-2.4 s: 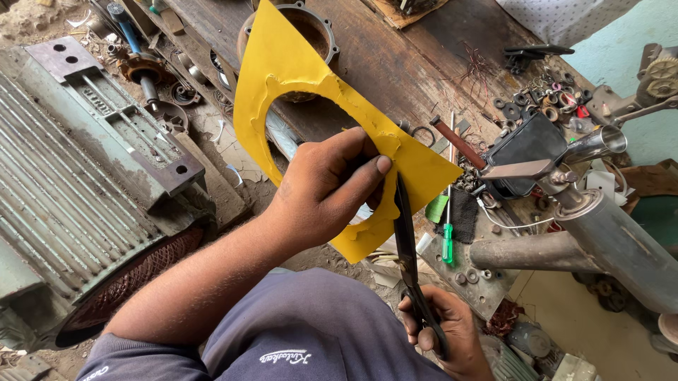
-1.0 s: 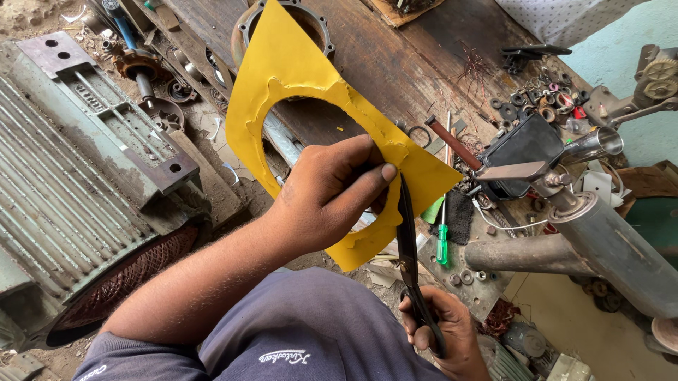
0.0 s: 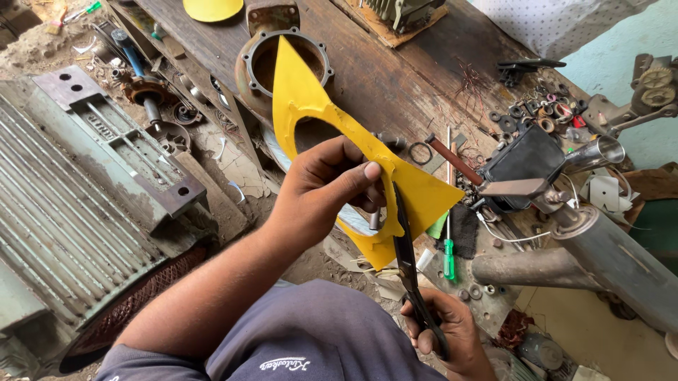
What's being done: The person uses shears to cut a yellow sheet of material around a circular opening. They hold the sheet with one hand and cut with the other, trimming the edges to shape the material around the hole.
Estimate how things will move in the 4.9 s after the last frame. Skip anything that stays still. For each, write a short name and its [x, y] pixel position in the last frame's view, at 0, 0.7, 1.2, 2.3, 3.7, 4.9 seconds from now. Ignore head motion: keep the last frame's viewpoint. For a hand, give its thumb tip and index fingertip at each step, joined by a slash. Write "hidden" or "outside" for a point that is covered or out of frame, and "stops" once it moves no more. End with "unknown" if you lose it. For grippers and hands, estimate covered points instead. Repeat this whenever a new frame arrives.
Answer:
yellow sheet with circular hole: [355, 153] [316, 130] [286, 92] [290, 93] [294, 88] [297, 89]
black shears: [409, 272] [389, 251] [380, 245] [356, 235] [358, 238] [373, 247]
left hand: [369, 168]/[375, 170] [339, 133]/[340, 146] [318, 104]/[322, 114] [314, 95]/[319, 112] [314, 80]/[328, 87] [318, 86]/[330, 91]
right hand: [427, 345]/[406, 309] [393, 320]/[382, 288] [360, 308]/[371, 277] [341, 291]/[339, 272] [337, 301]/[341, 274] [341, 301]/[359, 275]

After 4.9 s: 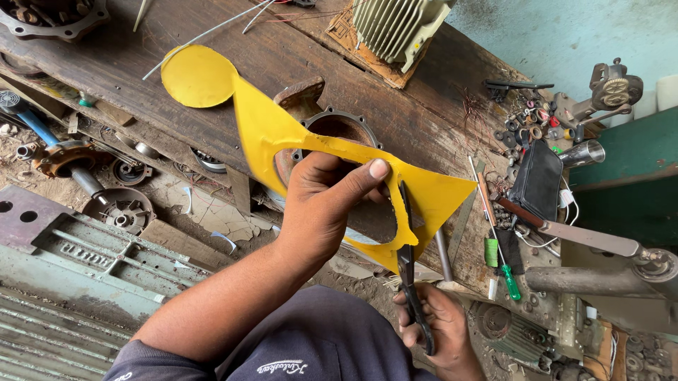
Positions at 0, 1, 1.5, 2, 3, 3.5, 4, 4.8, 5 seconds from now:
yellow sheet with circular hole: [347, 171] [337, 168] [355, 168] [353, 168] [360, 174] [373, 174] [367, 176] [370, 179] [365, 186]
black shears: [408, 271] [410, 263] [408, 266] [411, 264] [411, 279] [409, 283] [401, 287] [408, 293] [409, 293]
left hand: [378, 168]/[382, 165] [388, 176]/[383, 164] [387, 174]/[384, 163] [394, 176]/[392, 168] [414, 180]/[418, 173] [415, 186]/[419, 174] [412, 186]/[417, 173] [420, 195]/[422, 183] [421, 197]/[421, 183]
right hand: [403, 334]/[401, 299] [402, 324]/[405, 290] [403, 327]/[401, 293] [399, 322]/[402, 288] [428, 347]/[398, 311] [423, 352]/[393, 315] [418, 360]/[384, 322] [411, 369]/[391, 325] [413, 369]/[393, 327]

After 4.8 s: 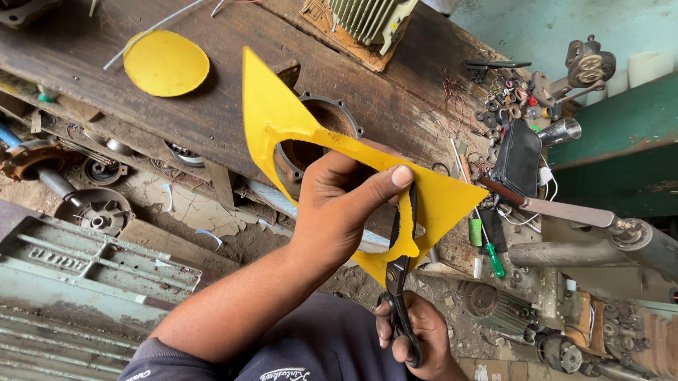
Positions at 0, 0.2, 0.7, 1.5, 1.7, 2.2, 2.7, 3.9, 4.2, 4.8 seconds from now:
yellow sheet with circular hole: [352, 164] [347, 172] [357, 172] [356, 151] [341, 135] [345, 141] [342, 126] [371, 162] [415, 176] [432, 189]
black shears: [396, 277] [397, 277] [394, 282] [402, 273] [410, 275] [409, 273] [408, 280] [418, 279] [432, 283] [446, 279]
left hand: [402, 178]/[405, 166] [404, 180]/[403, 166] [406, 182]/[408, 173] [406, 189]/[403, 183] [394, 180]/[396, 170] [404, 188]/[411, 172] [403, 194]/[399, 170] [432, 214]/[420, 202] [471, 233]/[460, 212] [491, 250]/[472, 235]
right hand: [402, 351]/[381, 310] [404, 351]/[383, 312] [403, 352]/[380, 318] [413, 345]/[390, 310] [425, 344]/[400, 312] [427, 340]/[403, 312] [434, 349]/[405, 321] [440, 348]/[409, 316] [457, 352]/[424, 319] [480, 343]/[441, 311]

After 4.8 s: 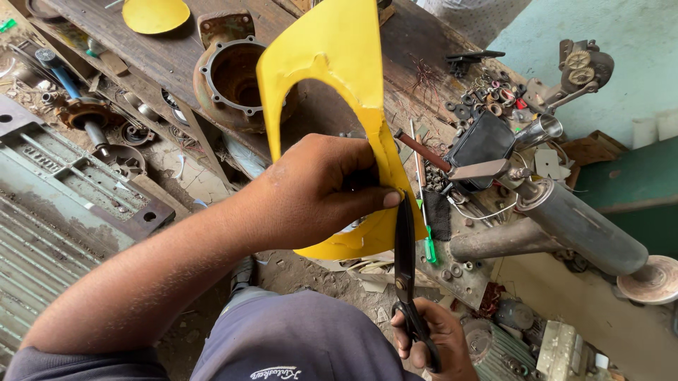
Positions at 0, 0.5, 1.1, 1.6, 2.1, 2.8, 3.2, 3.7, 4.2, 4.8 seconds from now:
yellow sheet with circular hole: [337, 127] [375, 118] [362, 112] [340, 108] [325, 109] [310, 108] [319, 109] [319, 105] [332, 96] [299, 81]
black shears: [405, 282] [421, 280] [422, 267] [409, 259] [398, 256] [389, 253] [386, 254] [381, 251] [383, 244] [387, 236]
left hand: [393, 203]/[384, 191] [381, 208]/[367, 187] [363, 187]/[369, 170] [368, 183]/[355, 157] [364, 181]/[343, 166] [358, 165]/[349, 166] [358, 164]/[347, 161] [363, 164]/[347, 168] [347, 127]/[349, 131] [318, 83]/[315, 77]
right hand: [422, 356]/[396, 319] [436, 339]/[424, 316] [447, 335]/[426, 303] [433, 325]/[412, 294] [418, 323]/[398, 295] [409, 322]/[388, 290] [397, 322]/[383, 290] [397, 320]/[377, 289] [394, 309]/[378, 281] [393, 303]/[385, 274]

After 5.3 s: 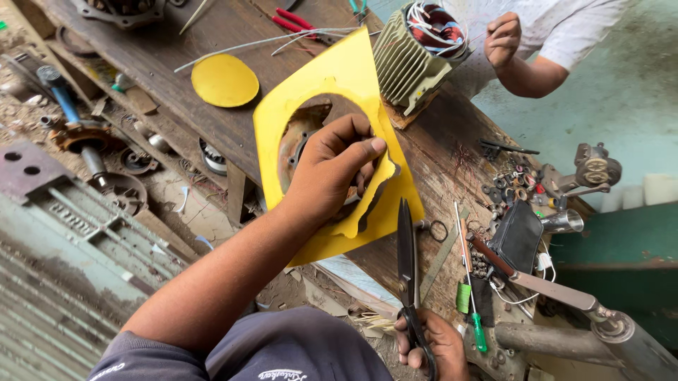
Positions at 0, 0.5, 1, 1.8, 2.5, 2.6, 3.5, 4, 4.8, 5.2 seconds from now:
yellow sheet with circular hole: [337, 148] [336, 140] [319, 150] [343, 160] [339, 159] [335, 157] [341, 163] [345, 166] [343, 168] [343, 174]
black shears: [409, 288] [404, 298] [389, 303] [382, 307] [389, 309] [389, 310] [394, 313] stops
left hand: [376, 145]/[375, 149] [374, 166]/[360, 185] [361, 175]/[346, 184] [380, 196]/[369, 208] [381, 200]/[368, 209] [382, 197]/[364, 205] [381, 208]/[366, 210] [383, 213]/[367, 215] [381, 223]/[380, 213] [384, 225]/[381, 214]
right hand: [411, 359]/[400, 325] [406, 376]/[397, 339] [392, 379]/[382, 343] outside/[367, 347] outside/[376, 345] outside/[375, 346] outside/[381, 350] stops

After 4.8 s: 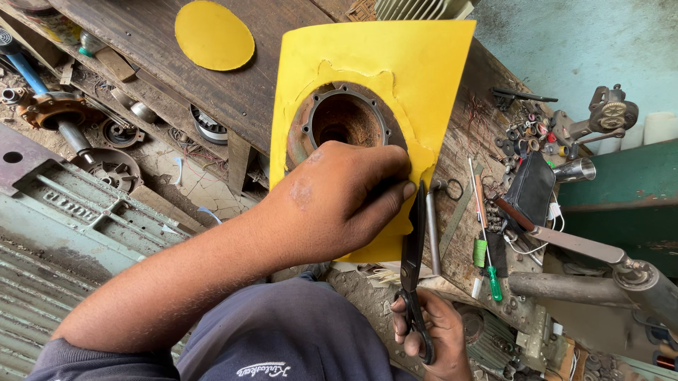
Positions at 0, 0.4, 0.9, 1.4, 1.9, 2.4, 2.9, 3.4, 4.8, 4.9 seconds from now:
yellow sheet with circular hole: [362, 135] [363, 141] [389, 146] [363, 156] [360, 155] [362, 156] [359, 157] [360, 158] [363, 167] [359, 169]
left hand: [408, 193]/[405, 181] [411, 195]/[405, 182] [403, 157]/[402, 163] [401, 164]/[399, 170] [400, 169]/[398, 172] [403, 172]/[401, 175] [403, 176]/[400, 179] [403, 178]/[399, 181] [410, 188]/[405, 194] [410, 190]/[406, 194]
right hand: [411, 344]/[399, 306] [409, 343]/[397, 303] [407, 338]/[395, 301] [404, 341]/[388, 302] [397, 334]/[386, 299] [396, 337]/[386, 299] [397, 337]/[384, 298] [394, 337]/[383, 300] stops

